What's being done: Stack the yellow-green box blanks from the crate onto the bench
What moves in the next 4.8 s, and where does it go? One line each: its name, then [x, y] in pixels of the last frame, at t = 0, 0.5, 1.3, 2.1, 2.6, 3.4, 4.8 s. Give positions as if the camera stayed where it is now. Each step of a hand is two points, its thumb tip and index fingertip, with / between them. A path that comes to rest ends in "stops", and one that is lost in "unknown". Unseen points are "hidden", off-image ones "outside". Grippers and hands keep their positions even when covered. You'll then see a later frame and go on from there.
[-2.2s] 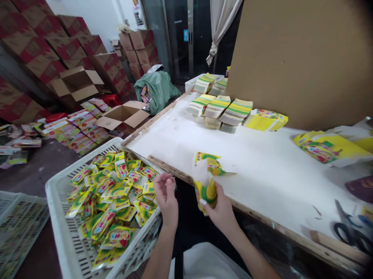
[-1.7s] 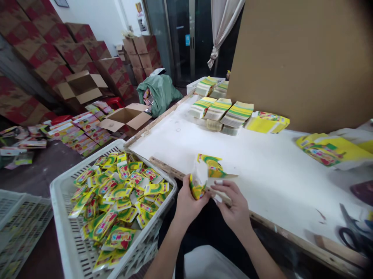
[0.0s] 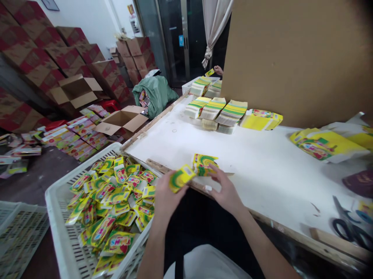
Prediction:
yellow-green crayon box: [205, 161] [207, 161] [186, 186] [197, 186] [204, 188] [207, 194] [209, 192]
left hand: [183, 186]/[176, 172] [179, 182]/[175, 175] [181, 181]/[189, 177] [195, 182]/[193, 179] [214, 210]/[204, 175] [210, 206]/[208, 183] [201, 198]/[199, 181]
right hand: [208, 185]/[210, 165] [221, 169]/[216, 161] [202, 203]/[202, 192] [207, 190]/[205, 190] [211, 196]/[201, 196] [206, 197]/[204, 176] [210, 200]/[206, 187]

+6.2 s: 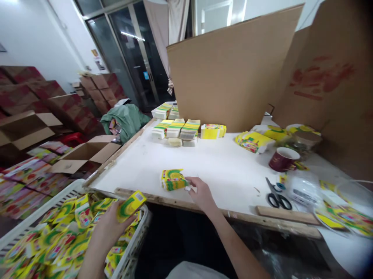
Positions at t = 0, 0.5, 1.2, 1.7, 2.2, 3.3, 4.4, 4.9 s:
yellow-green crayon box: [173, 176] [174, 175] [148, 209] [162, 197] [171, 199] [158, 202] hidden hidden
yellow-green crayon box: hidden hidden [171, 176] [171, 176] [171, 176] [171, 176] [155, 197] [161, 197]
left hand: [135, 213]/[126, 202] [140, 205]/[139, 199] [133, 199]/[143, 199] [157, 198]/[153, 193] [175, 208]/[170, 189] [141, 194]/[142, 188] [152, 195]/[153, 187] [157, 197]/[155, 192]
right hand: [189, 188]/[184, 178] [183, 180]/[179, 173] [155, 231]/[150, 208] [176, 197]/[166, 192] [177, 198]/[181, 175] [172, 208]/[164, 198] [171, 202]/[168, 192] [166, 205]/[164, 196]

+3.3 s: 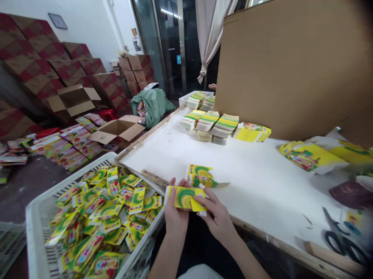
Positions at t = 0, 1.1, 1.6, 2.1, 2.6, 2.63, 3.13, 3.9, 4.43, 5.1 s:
yellow-green crayon box: [201, 173] [185, 192] [192, 195] [194, 198] [204, 210] [204, 210] [195, 194] [164, 191] [143, 188] [143, 188]
yellow-green crayon box: hidden [199, 173] [199, 173] [199, 173] [199, 173] [199, 173] [199, 173] [201, 174] [189, 188] [191, 197]
left hand: [173, 187]/[173, 179] [184, 190]/[184, 181] [190, 195]/[186, 187] [201, 217]/[188, 182] [207, 220]/[208, 198] [206, 220]/[207, 198] [194, 200]/[178, 182] [152, 187]/[140, 182] [188, 193]/[188, 186] [189, 195]/[189, 194]
right hand: [203, 211]/[196, 197] [201, 203]/[200, 192] [198, 206]/[197, 195] [204, 206]/[193, 207] [205, 201]/[202, 183] [204, 202]/[202, 183] [211, 201]/[205, 189] [210, 186]/[208, 171] [204, 198]/[205, 187] [202, 203]/[200, 200]

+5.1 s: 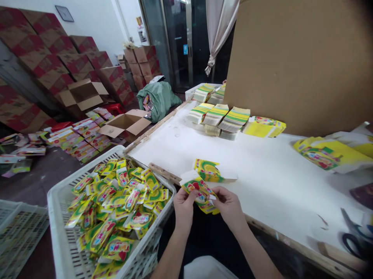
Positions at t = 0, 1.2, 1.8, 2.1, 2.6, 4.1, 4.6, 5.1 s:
yellow-green crayon box: [199, 191] [207, 200] [190, 197] [186, 194] [178, 194] [151, 192] stops
yellow-green crayon box: [207, 167] [207, 167] [207, 167] [207, 167] [207, 167] [189, 192] [196, 193] [202, 197]
left hand: [197, 189]/[197, 188] [213, 207]/[198, 180] [183, 185]/[187, 181] [179, 184]/[184, 181] [170, 188]/[178, 183] [189, 186]/[193, 181] [190, 187]/[191, 184] [214, 216]/[205, 185]
right hand: [210, 198]/[207, 195] [214, 204]/[202, 190] [208, 206]/[198, 200] [200, 209]/[193, 196] [196, 206]/[183, 194] [202, 203]/[202, 186] [205, 200]/[202, 194] [216, 202]/[210, 191]

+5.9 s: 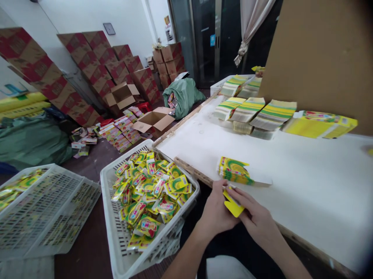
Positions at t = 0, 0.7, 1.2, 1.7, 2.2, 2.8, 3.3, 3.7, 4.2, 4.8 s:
yellow-green crayon box: [233, 203] [215, 193] hidden hidden hidden hidden hidden hidden hidden hidden
yellow-green crayon box: [234, 167] [234, 167] [236, 167] [217, 187] [229, 188] [244, 205] [239, 205] [222, 193] [202, 187] hidden
left hand: [242, 213]/[235, 185] [209, 182]/[213, 180] [172, 179]/[181, 176] [210, 176]/[216, 176] [220, 183]/[218, 176] [249, 218]/[244, 186] [243, 210]/[233, 183] [206, 177]/[204, 169] [190, 175]/[192, 173] [221, 182]/[215, 171]
right hand: [239, 208]/[228, 191] [226, 208]/[221, 196] [252, 179]/[245, 167] [229, 210]/[229, 196] [246, 193]/[241, 188] [247, 196]/[246, 176] [242, 207]/[232, 189] [234, 210]/[229, 190] [232, 198]/[231, 177] [247, 183]/[249, 172]

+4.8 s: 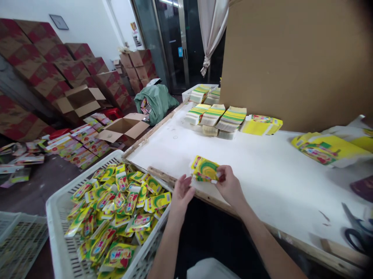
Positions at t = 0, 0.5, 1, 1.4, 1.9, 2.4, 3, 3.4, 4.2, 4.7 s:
yellow-green crayon box: [206, 169] [183, 193] [193, 192] [203, 196] [212, 206] [203, 191] [182, 191] hidden hidden hidden
left hand: [193, 187]/[187, 176] [175, 184]/[182, 181] [190, 189]/[187, 184] [210, 215]/[201, 178] [214, 215]/[216, 195] [203, 196]/[193, 182] [172, 179]/[174, 177] [158, 187]/[154, 182] [140, 183]/[133, 173] [142, 196]/[144, 190]
right hand: [216, 182]/[216, 171] [192, 217]/[189, 196] [207, 199]/[200, 192] [214, 204]/[206, 196] [214, 197]/[211, 180] [216, 199]/[215, 180] [201, 205]/[204, 181] [219, 194]/[217, 185] [217, 195]/[213, 187] [218, 174]/[214, 165]

